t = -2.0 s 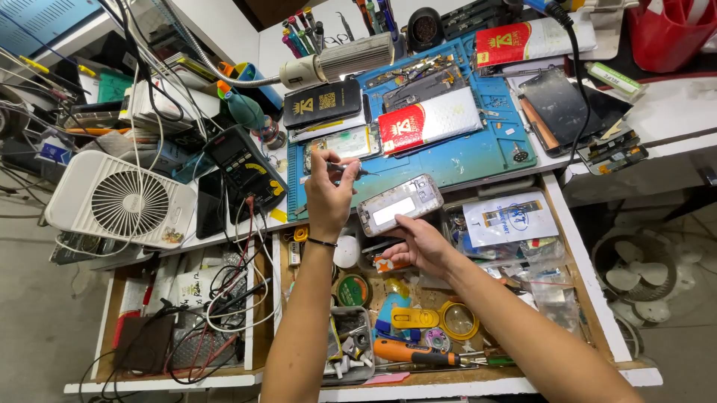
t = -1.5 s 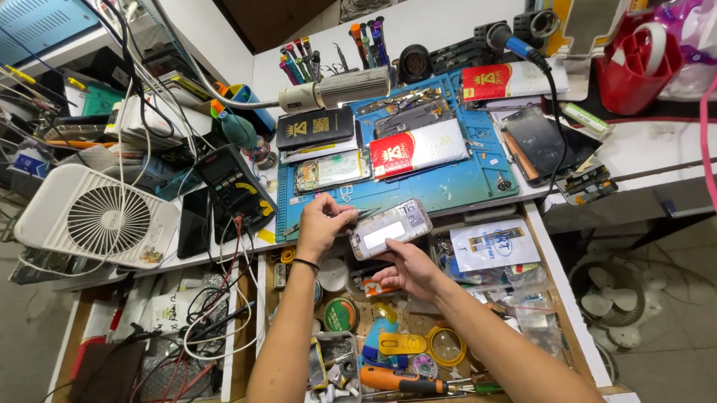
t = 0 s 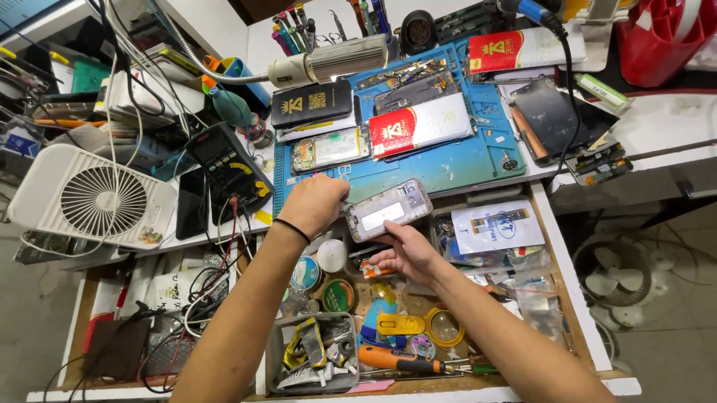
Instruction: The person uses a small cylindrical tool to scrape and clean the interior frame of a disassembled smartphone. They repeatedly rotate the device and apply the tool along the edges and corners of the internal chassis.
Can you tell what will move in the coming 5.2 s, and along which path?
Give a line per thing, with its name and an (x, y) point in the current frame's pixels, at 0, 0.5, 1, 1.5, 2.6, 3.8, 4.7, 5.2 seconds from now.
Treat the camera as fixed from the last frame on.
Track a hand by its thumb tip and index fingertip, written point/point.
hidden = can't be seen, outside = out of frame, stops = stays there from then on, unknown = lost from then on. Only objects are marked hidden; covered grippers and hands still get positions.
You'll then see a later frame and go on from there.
silver smartphone chassis: (389, 209) (399, 217) (389, 218) (383, 222) (400, 221) (386, 217) (391, 213) (395, 210)
small black precision screwdriver: (345, 204) (418, 168) (399, 170) (381, 176) (431, 181) (369, 145) (338, 171) (361, 181)
left hand: (337, 204)/(338, 201) (424, 180)/(417, 170) (396, 178)/(397, 171) (387, 185)/(386, 179) (434, 192)/(428, 183) (388, 156)/(385, 133) (342, 184)/(339, 161) (364, 188)/(361, 162)
right hand: (384, 221)/(372, 232) (374, 229)/(367, 235) (374, 230)/(367, 241) (375, 235)/(365, 246) (376, 229)/(379, 235) (380, 227)/(369, 238) (388, 223)/(377, 235) (386, 221)/(375, 231)

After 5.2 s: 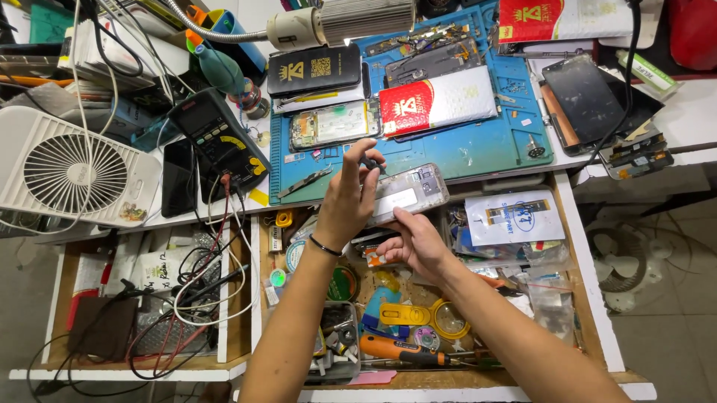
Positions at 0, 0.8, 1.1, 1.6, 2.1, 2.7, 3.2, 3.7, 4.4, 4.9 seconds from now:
small black precision screwdriver: (371, 163) (384, 169) (390, 166) (394, 162) (392, 162) (388, 165) (388, 158) (393, 153) (381, 152) (387, 155)
left hand: (373, 171)/(372, 142) (381, 176)/(392, 150) (389, 176)/(402, 156) (392, 172)/(399, 156) (393, 174)/(405, 158) (383, 172)/(393, 159) (413, 153)/(388, 147) (404, 160)/(398, 150) (405, 144)/(380, 142) (405, 157)/(391, 146)

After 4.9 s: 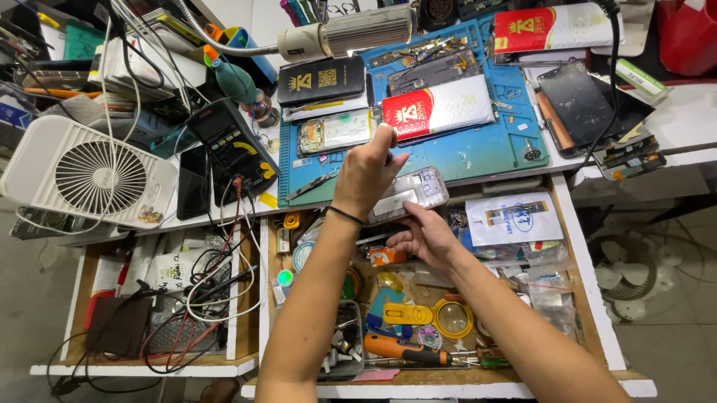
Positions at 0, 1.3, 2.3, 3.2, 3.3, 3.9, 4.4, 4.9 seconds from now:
silver smartphone chassis: (407, 195) (406, 194) (405, 195) (404, 193) (403, 193) (396, 224) (400, 217) (398, 217)
small black precision screwdriver: (390, 157) (381, 158) hidden (336, 215) (334, 214) (346, 168) (352, 174) (352, 153)
left hand: (407, 159)/(394, 148) (388, 166)/(378, 155) (375, 181)/(407, 158) (359, 208)/(346, 219) (360, 200)/(346, 214) (378, 179)/(355, 179) (347, 182)/(359, 167) (362, 147)/(355, 121)
right hand: (405, 201)/(392, 211) (406, 202)/(395, 213) (406, 203)/(395, 215) (407, 201)/(390, 210) (406, 202)/(386, 211) (426, 187)/(392, 188) (403, 217)/(383, 202) (400, 217)/(383, 196)

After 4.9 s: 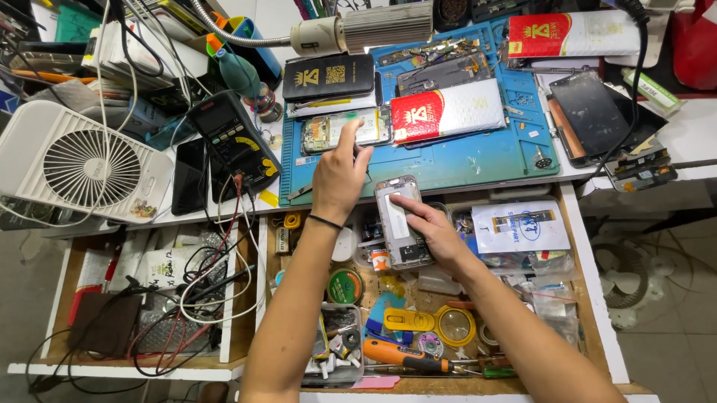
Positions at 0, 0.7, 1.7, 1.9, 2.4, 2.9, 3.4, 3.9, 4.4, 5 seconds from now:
silver smartphone chassis: (403, 222) (401, 219) (394, 194) (400, 202) (414, 214) (414, 212) (418, 214) (419, 209) (419, 206) (420, 212)
small black precision screwdriver: (358, 154) (364, 211) (325, 195) (333, 200) (363, 231) (364, 231) (368, 235) (372, 233) (369, 232) (368, 238)
left hand: (369, 149)/(363, 121) (378, 207)/(373, 223) (337, 186)/(351, 189) (351, 201)/(354, 209) (377, 251)/(362, 254) (382, 254)/(362, 255) (387, 260)/(365, 259) (391, 258)/(367, 257) (391, 257)/(367, 258) (388, 263)/(373, 262)
right hand: (405, 222)/(388, 200) (409, 222)/(391, 219) (426, 199)/(418, 193) (424, 198)/(420, 191) (431, 200)/(435, 199) (426, 203)/(433, 191) (458, 198)/(432, 198) (462, 180)/(429, 179) (461, 176)/(428, 168) (462, 186)/(432, 170)

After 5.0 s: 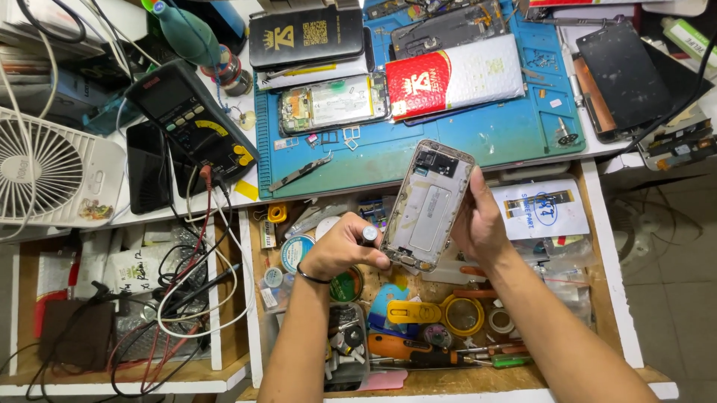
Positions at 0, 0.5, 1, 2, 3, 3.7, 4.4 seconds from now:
silver smartphone chassis: (427, 205) (429, 198) (405, 193) (393, 193) (394, 191) (398, 193) (399, 196)
small black precision screwdriver: (367, 236) (366, 229) (317, 189) (329, 186) (333, 185) (367, 169) (366, 166)
left hand: (392, 264)/(375, 262) (390, 254)/(378, 253) (346, 189)/(344, 197) (347, 178)/(322, 164) (347, 168)/(330, 171) (384, 161)/(374, 164) (382, 164)/(376, 155)
right hand: (477, 173)/(440, 154) (481, 172)/(443, 152) (451, 181)/(434, 184) (418, 189)/(415, 199) (419, 190)/(416, 196) (419, 191)/(416, 189) (426, 206)/(409, 186)

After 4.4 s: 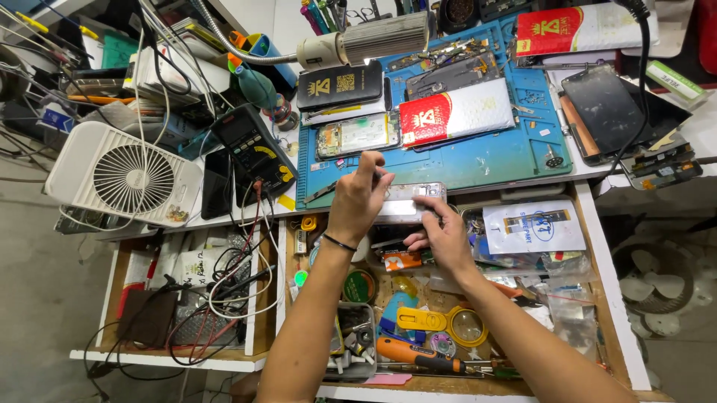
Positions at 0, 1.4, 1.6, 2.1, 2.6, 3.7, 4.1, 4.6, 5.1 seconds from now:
small black precision screwdriver: (376, 177) (372, 175) (380, 178) (382, 175) (366, 178) (394, 192) (390, 190) (378, 173) (402, 187)
left hand: (390, 177)/(383, 168) (391, 159)/(363, 164) (380, 185)/(384, 173) (385, 184)/(387, 167) (378, 177)/(367, 167) (380, 194)/(384, 196) (380, 197)/(380, 194) (392, 177)/(387, 176) (393, 179)/(392, 187)

